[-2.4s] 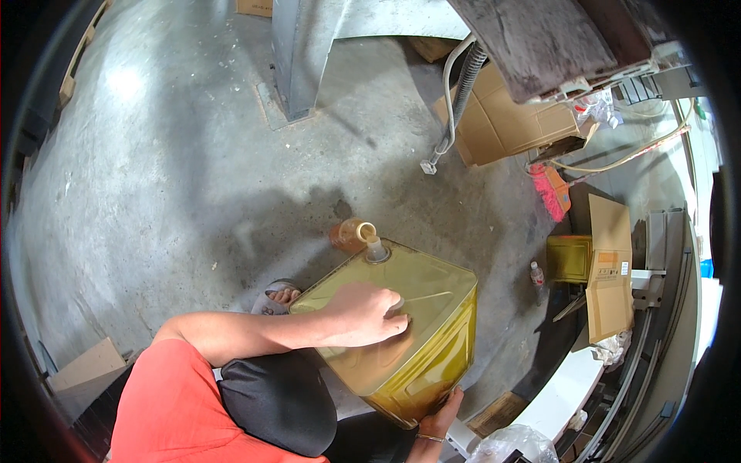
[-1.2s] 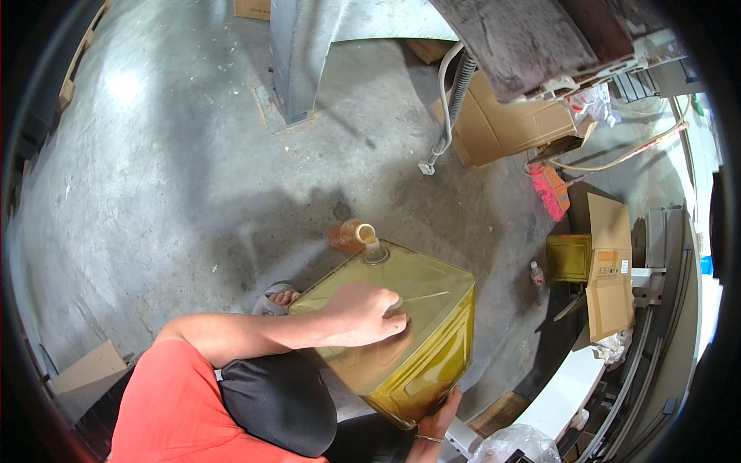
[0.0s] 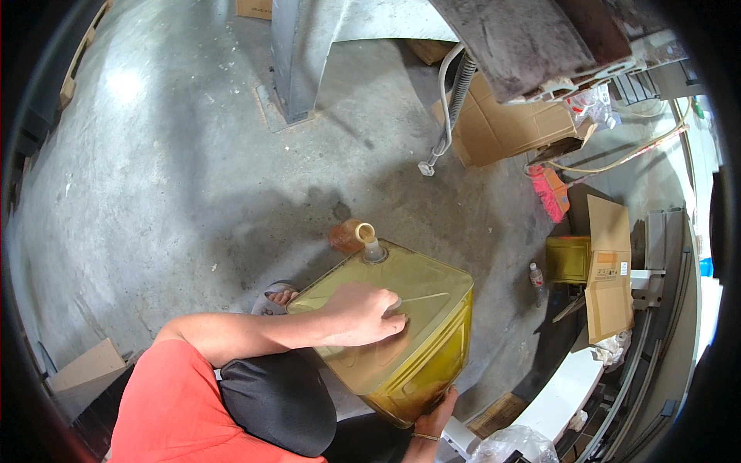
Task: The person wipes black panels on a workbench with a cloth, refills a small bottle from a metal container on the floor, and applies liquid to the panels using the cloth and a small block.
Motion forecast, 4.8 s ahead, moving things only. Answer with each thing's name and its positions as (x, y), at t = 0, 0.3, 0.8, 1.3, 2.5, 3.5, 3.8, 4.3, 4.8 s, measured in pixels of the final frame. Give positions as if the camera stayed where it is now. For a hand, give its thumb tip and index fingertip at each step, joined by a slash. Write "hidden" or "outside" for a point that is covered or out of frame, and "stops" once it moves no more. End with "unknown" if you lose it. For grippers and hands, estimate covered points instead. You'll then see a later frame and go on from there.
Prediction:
gold square metal can: (391, 332) (390, 332) (382, 331) (405, 342) (488, 320) (494, 314) stops
left hand: (402, 320)/(379, 316) (404, 323)/(381, 318) (402, 343)/(383, 337) (440, 370)/(420, 360) (501, 329)/(492, 317) unknown
right hand: (454, 385)/(439, 373) (451, 385)/(437, 373) (431, 381)/(413, 371) (424, 372)/(410, 360) (480, 357)/(469, 353) (507, 343)/(497, 340) (489, 334)/(483, 332) (479, 333)/(496, 316) (533, 302)/(548, 287)

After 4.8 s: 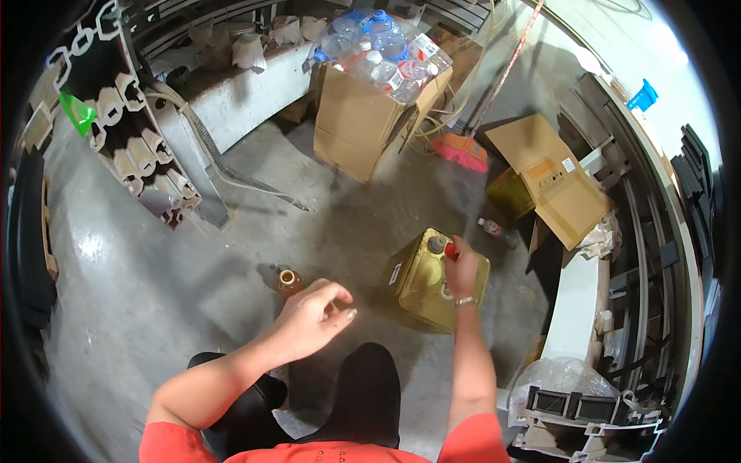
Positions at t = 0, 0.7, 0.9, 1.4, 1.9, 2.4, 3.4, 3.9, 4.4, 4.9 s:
red can cap: (450, 249) (430, 241) (431, 242) (432, 243) (433, 244) (431, 237) (438, 239) (443, 240) (443, 240) hidden
left hand: (351, 314)/(346, 302) (350, 377)/(345, 358) (357, 389)/(346, 370) (361, 394)/(351, 377) (329, 373)/(326, 355) (285, 296)/(288, 281) (300, 303)/(307, 294) (329, 383)/(328, 366) unknown
right hand: (448, 254)/(453, 235) (442, 243)/(435, 237) (439, 242)/(433, 237) (433, 233)/(441, 241) (436, 236)/(446, 239) (424, 239)/(434, 237) (427, 255)/(431, 252) (361, 372)/(367, 364) outside/(388, 441) unknown

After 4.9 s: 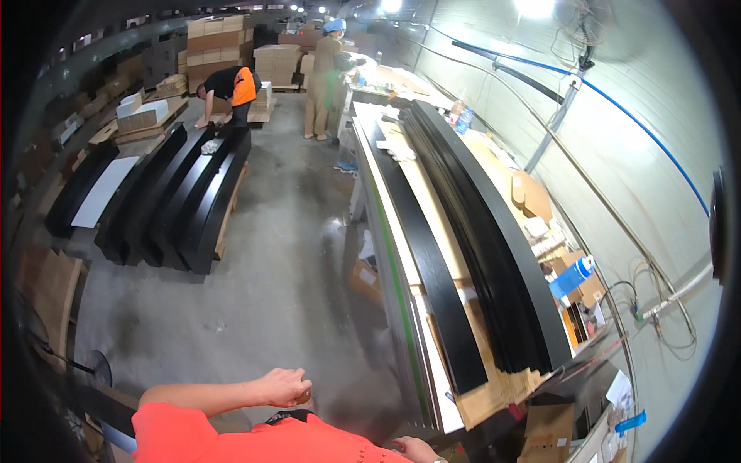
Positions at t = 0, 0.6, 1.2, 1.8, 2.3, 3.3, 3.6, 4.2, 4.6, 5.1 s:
small amber plastic bottle: (302, 396) (306, 213) (368, 111) (395, 97) (396, 97) (393, 98) (393, 97) (391, 96) (394, 93) (394, 84)
beige bottle cap: hidden (394, 131) (394, 131) (394, 131) (395, 129) (395, 99) (395, 91) (392, 85) (395, 83) (397, 79)
left hand: (296, 397)/(302, 388) (294, 239)/(298, 232) (355, 123)/(358, 119) (392, 104)/(397, 103) (396, 109)/(401, 109) (401, 120)/(401, 114) (402, 120)/(403, 114) (400, 120)/(402, 115) (401, 118)/(403, 114) (376, 119)/(384, 115)
right hand: (391, 450)/(393, 442) (387, 283)/(385, 277) (394, 222)/(394, 223) (383, 167)/(384, 172) (393, 137)/(396, 135) (403, 108)/(400, 106) (401, 106)/(406, 109) (400, 106)/(401, 107) (401, 108)/(406, 106) (398, 170)/(403, 170)

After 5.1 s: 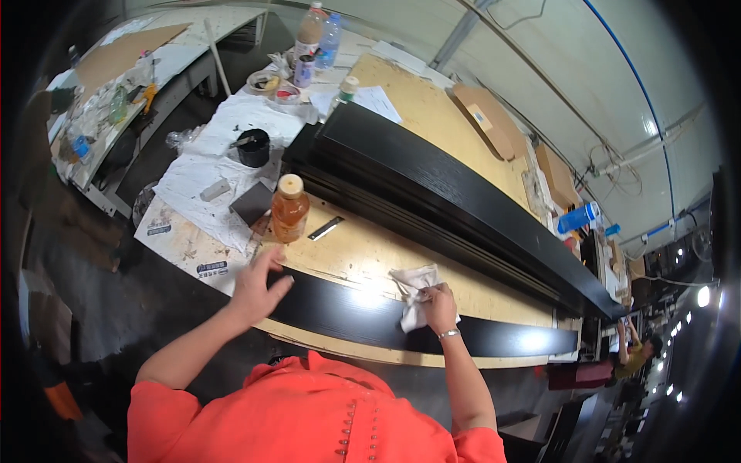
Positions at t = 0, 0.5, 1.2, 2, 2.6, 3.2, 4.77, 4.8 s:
white wiping cloth: (418, 294) (371, 310) (365, 309) (347, 296) (290, 307) (277, 332) (307, 258) (307, 258)
left hand: (286, 282)/(279, 247) (361, 321)/(365, 313) (283, 329)/(275, 303) (284, 237)/(270, 209) (293, 324)/(294, 311) (290, 347)/(292, 337) (216, 211)/(212, 199) (210, 204)/(206, 191)
right hand: (425, 302)/(423, 290) (389, 304)/(381, 298) (373, 330)/(371, 313) (350, 325)/(346, 306) (367, 302)/(368, 287) (359, 316)/(359, 296) (347, 386)/(345, 377) (344, 394)/(343, 386)

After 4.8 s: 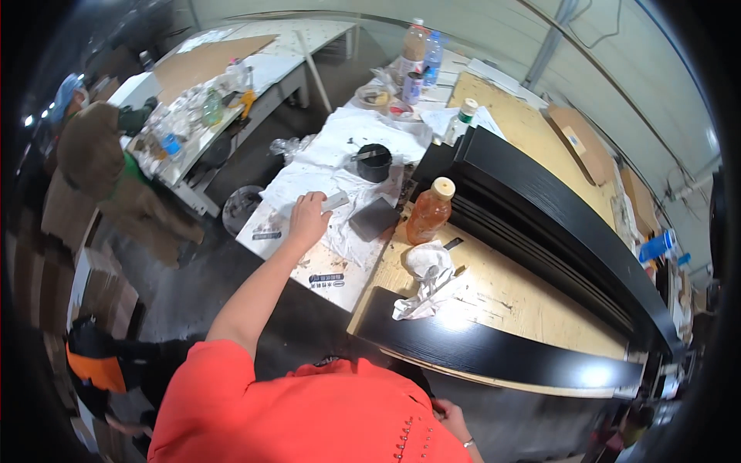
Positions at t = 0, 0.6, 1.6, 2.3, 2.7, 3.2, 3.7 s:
small gray block: (335, 201) (407, 279) (372, 276) (353, 260) (351, 257) (342, 245) (347, 224)
left hand: (327, 214)/(324, 201) (388, 276)/(402, 280) (357, 243)/(356, 229) (352, 165)/(347, 158) (346, 161)/(346, 160) (354, 157)/(355, 152) (372, 160)/(369, 157)
right hand: (429, 412)/(431, 404) (433, 339)/(431, 331) (381, 280)/(374, 270) (360, 266)/(355, 258) (356, 267)/(352, 258) (345, 253)/(343, 250) (356, 232)/(351, 225)

